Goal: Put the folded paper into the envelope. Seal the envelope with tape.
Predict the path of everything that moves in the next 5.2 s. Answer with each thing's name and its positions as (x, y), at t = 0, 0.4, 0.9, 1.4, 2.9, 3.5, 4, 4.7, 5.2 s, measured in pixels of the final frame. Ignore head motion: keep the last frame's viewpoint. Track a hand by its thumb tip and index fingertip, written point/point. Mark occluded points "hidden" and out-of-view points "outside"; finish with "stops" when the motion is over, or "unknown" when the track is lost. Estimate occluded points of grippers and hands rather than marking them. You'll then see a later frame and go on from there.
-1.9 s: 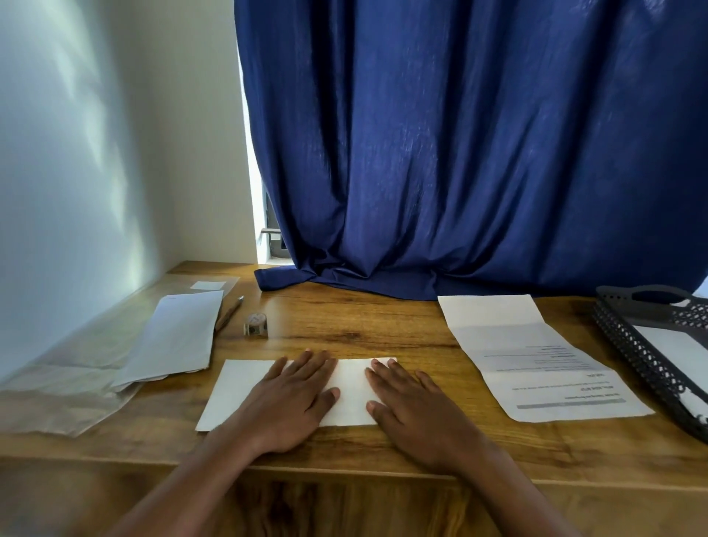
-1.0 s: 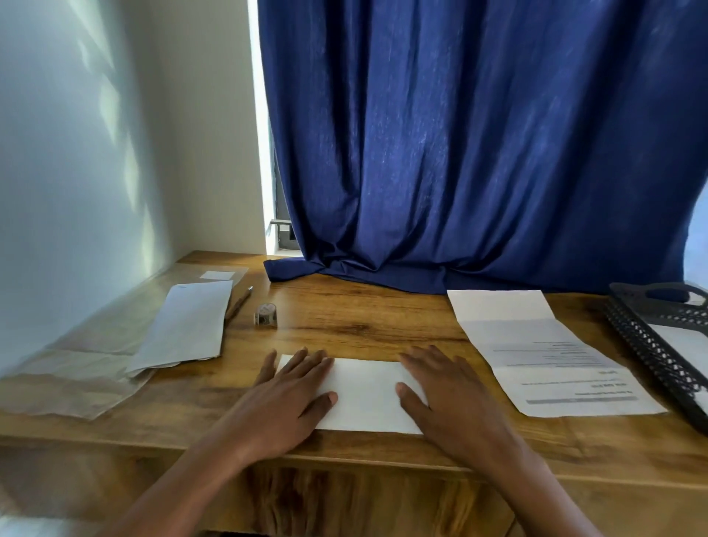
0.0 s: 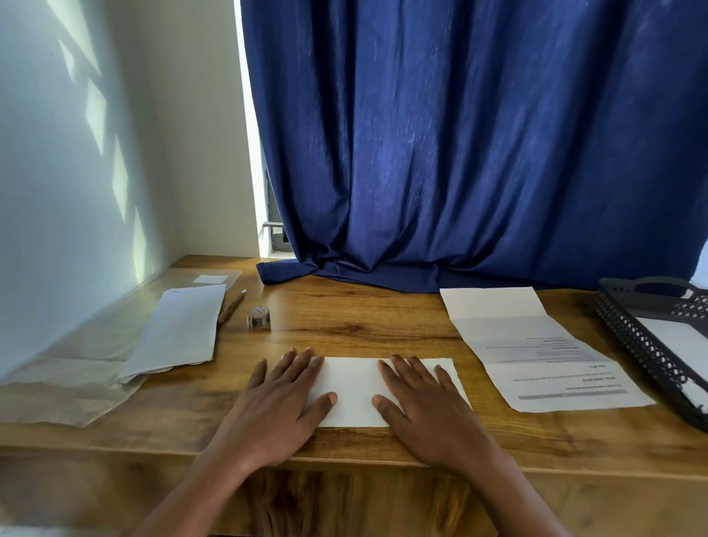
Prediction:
small patterned tape roll: (259, 318) (259, 318) (257, 317) (280, 328) (396, 370) (387, 354) (299, 323) (298, 329) (298, 329)
small piece of patterned tape: hidden hidden hidden hidden (406, 373) (412, 370) (408, 371) (445, 356) (434, 372)
left hand: (333, 394)/(322, 346) (305, 348)/(295, 306) (241, 331)/(277, 309) (271, 338)/(290, 313) (403, 395)/(406, 350) (395, 372)/(387, 342) (309, 338)/(304, 317) (412, 388)/(407, 354) (417, 396)/(426, 355)
right hand: (375, 397)/(380, 355) (378, 397)/(382, 356) (375, 396)/(379, 354) (376, 395)/(381, 352) (412, 367)/(412, 367) (422, 365)/(421, 362) (414, 368)/(418, 364) (448, 349)/(445, 351) (422, 361)/(424, 358)

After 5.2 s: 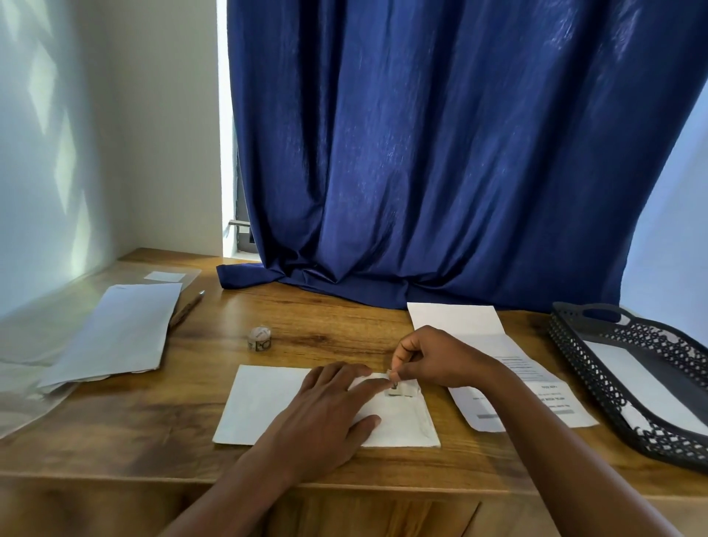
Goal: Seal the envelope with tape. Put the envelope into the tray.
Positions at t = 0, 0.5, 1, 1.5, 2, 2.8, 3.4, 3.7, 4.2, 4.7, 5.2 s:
white envelope: (326, 406) (326, 406) (326, 406) (326, 406) (326, 406) (331, 404) (458, 376) (623, 315) (657, 367) (650, 388) (641, 383)
small piece of patterned tape: (398, 387) (396, 388) (392, 389) (392, 391) (389, 387) (395, 395) (533, 387) (692, 357) outside (693, 425) (691, 424)
printed sheet of paper: (496, 360) (496, 360) (496, 360) (496, 360) (496, 360) (496, 360) (496, 360) (496, 360) (496, 360) (496, 360) (515, 377)
left hand: (380, 413)/(392, 371) (376, 412)/(394, 380) (376, 411)/(393, 385) (377, 413)/(392, 386) (379, 412)/(377, 385) (383, 419)/(364, 340) (394, 386)/(373, 326) (464, 392)/(444, 339) (479, 413)/(460, 364) (477, 422)/(467, 382) (475, 424)/(467, 384)
right hand: (387, 376)/(388, 373) (383, 379)/(385, 376) (383, 378)/(389, 365) (373, 382)/(388, 368) (379, 394)/(389, 372) (338, 382)/(342, 369) (473, 356)/(470, 350) (643, 310)/(647, 316) (670, 365)/(685, 373) (654, 382)/(689, 378) (520, 369)/(517, 366)

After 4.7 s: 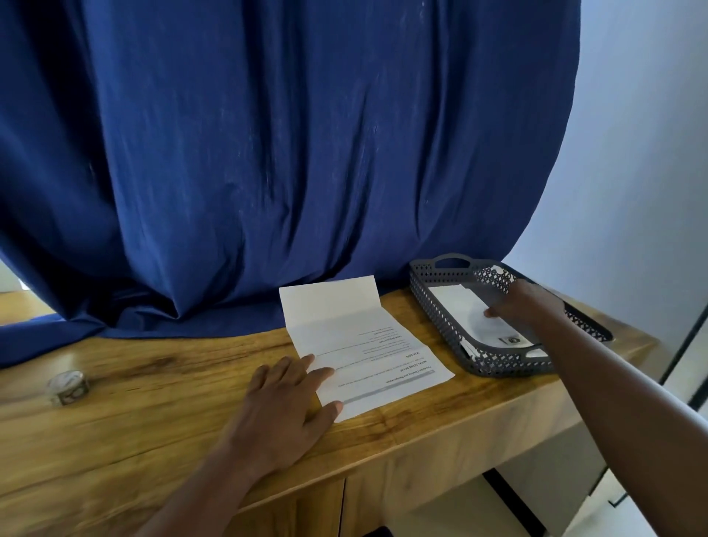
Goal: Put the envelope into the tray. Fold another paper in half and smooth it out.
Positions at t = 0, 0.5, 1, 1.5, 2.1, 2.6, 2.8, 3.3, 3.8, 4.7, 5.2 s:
printed sheet of paper: (356, 345) (355, 348) (297, 390) (220, 422) (243, 438) (231, 442) (229, 442) (231, 438) (237, 434) (234, 432) (230, 435)
left hand: (338, 400)/(330, 361) (336, 403)/(330, 363) (196, 418)/(224, 377) (99, 398)/(134, 368) (193, 458)/(216, 398) (192, 448)/(191, 392) (208, 425)/(206, 375) (198, 452)/(194, 396) (199, 420)/(198, 361) (199, 418)/(198, 372) (208, 405)/(200, 367)
right hand: (484, 312)/(507, 301) (373, 335)/(373, 332) (311, 411)/(308, 400) (189, 488)/(195, 438) (170, 423)/(170, 392) (275, 403)/(285, 361) (276, 400)/(287, 360) (279, 401)/(288, 359) (208, 394)/(216, 353) (196, 432)/(210, 387) (265, 418)/(277, 372)

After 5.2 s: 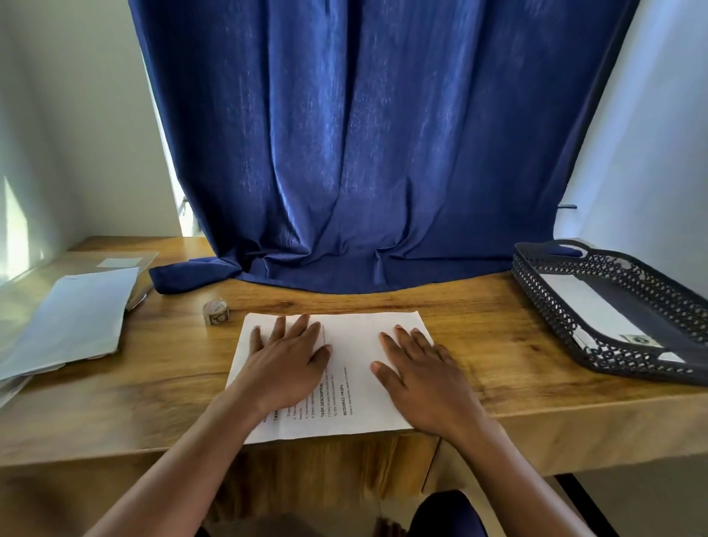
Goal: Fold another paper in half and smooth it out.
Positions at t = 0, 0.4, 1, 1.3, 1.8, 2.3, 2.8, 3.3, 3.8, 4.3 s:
printed sheet of paper: (343, 372) (342, 371) (313, 393) (338, 393) (347, 355) (349, 330) (359, 344) (353, 350) stops
left hand: (328, 344)/(320, 313) (340, 387)/(331, 338) (280, 415)/(279, 373) (277, 434)/(283, 396) (270, 448)/(279, 340) (303, 307)/(281, 283) (322, 352)/(320, 306) (326, 357)/(327, 323) (325, 357)/(327, 323) (376, 347)/(378, 317)
right hand: (376, 363)/(383, 328) (379, 365)/(383, 327) (353, 397)/(361, 328) (365, 475)/(330, 407) (390, 369)/(372, 349) (397, 327)/(406, 302) (393, 335)/(421, 287) (350, 344)/(358, 305) (373, 354)/(381, 320) (376, 352)/(379, 320)

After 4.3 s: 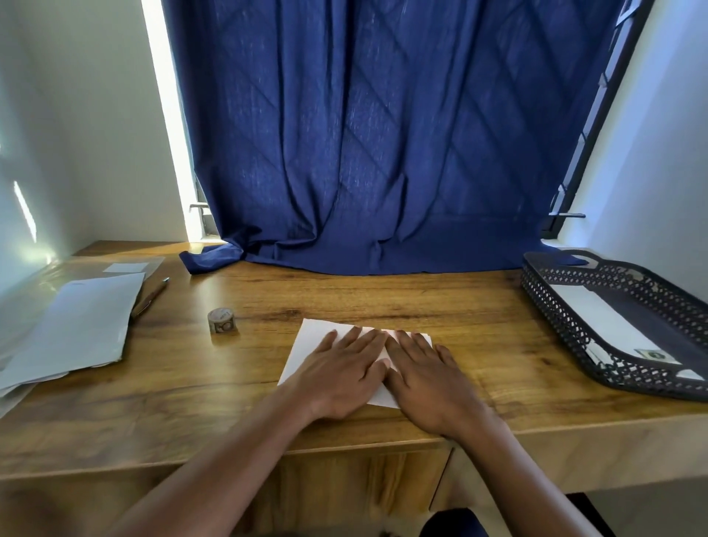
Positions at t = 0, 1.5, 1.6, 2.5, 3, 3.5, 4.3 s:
printed sheet of paper: (360, 361) (357, 373) (354, 384) stops
left hand: (384, 358)/(386, 327) (345, 428)/(344, 355) (340, 472)/(342, 368) (320, 388)/(293, 318) (343, 397)/(341, 350) (336, 398)/(339, 350) (372, 412)/(373, 361)
right hand: (384, 364)/(387, 330) (382, 443)/(381, 365) (383, 463)/(376, 378) (387, 393)/(402, 327) (389, 387)/(390, 342) (326, 409)/(342, 355) (390, 402)/(394, 354)

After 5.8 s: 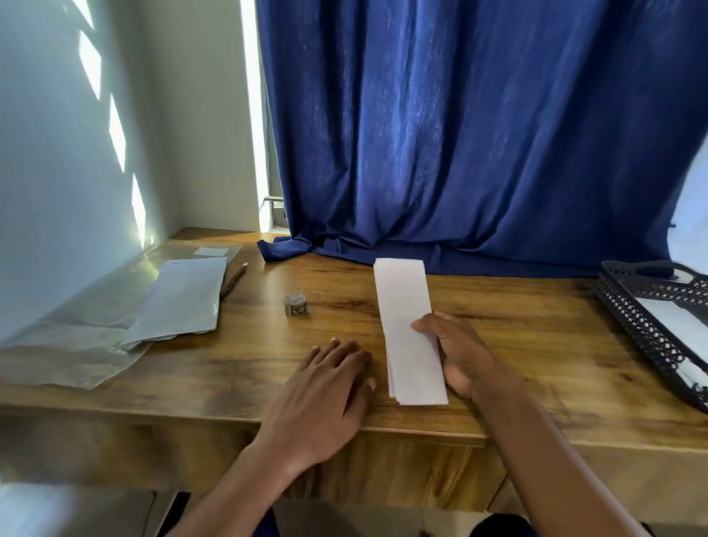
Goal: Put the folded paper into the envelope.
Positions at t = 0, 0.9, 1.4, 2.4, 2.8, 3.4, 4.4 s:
printed sheet of paper: (408, 329) (408, 346) (405, 352) (479, 387) (473, 398) (464, 403) (476, 374)
white envelope with ragged flap: (181, 298) (175, 292) (117, 190) (358, 343) (351, 346) (348, 349) (343, 342)
left hand: (376, 379)/(373, 345) (196, 297)/(177, 312) (74, 187)/(77, 186) (466, 428)/(457, 384) (432, 404)/(433, 303) (435, 409)/(425, 307) (425, 392)/(417, 300)
right hand: (410, 323)/(407, 318) (405, 314)/(406, 317) (401, 321)/(416, 292) (430, 339)/(432, 356) (431, 341)/(430, 360) (434, 353)/(428, 363) (460, 347)/(448, 328)

